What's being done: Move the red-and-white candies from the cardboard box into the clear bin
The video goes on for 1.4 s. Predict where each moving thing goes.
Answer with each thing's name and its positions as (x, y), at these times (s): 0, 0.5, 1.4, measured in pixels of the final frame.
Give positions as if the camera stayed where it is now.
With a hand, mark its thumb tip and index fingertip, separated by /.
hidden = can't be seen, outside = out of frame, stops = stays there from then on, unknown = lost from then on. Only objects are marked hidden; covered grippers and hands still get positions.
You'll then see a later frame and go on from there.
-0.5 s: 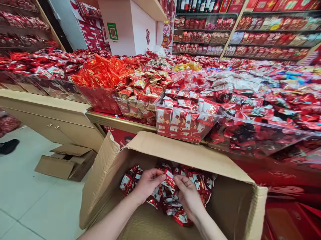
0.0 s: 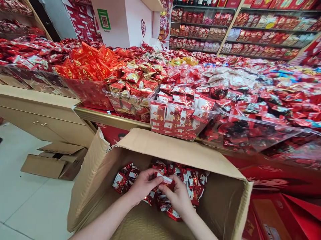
left hand: (163, 178)/(164, 175) (162, 176)/(160, 165) (162, 179)/(163, 173)
right hand: (161, 185)/(164, 183) (173, 183)/(168, 174) unknown

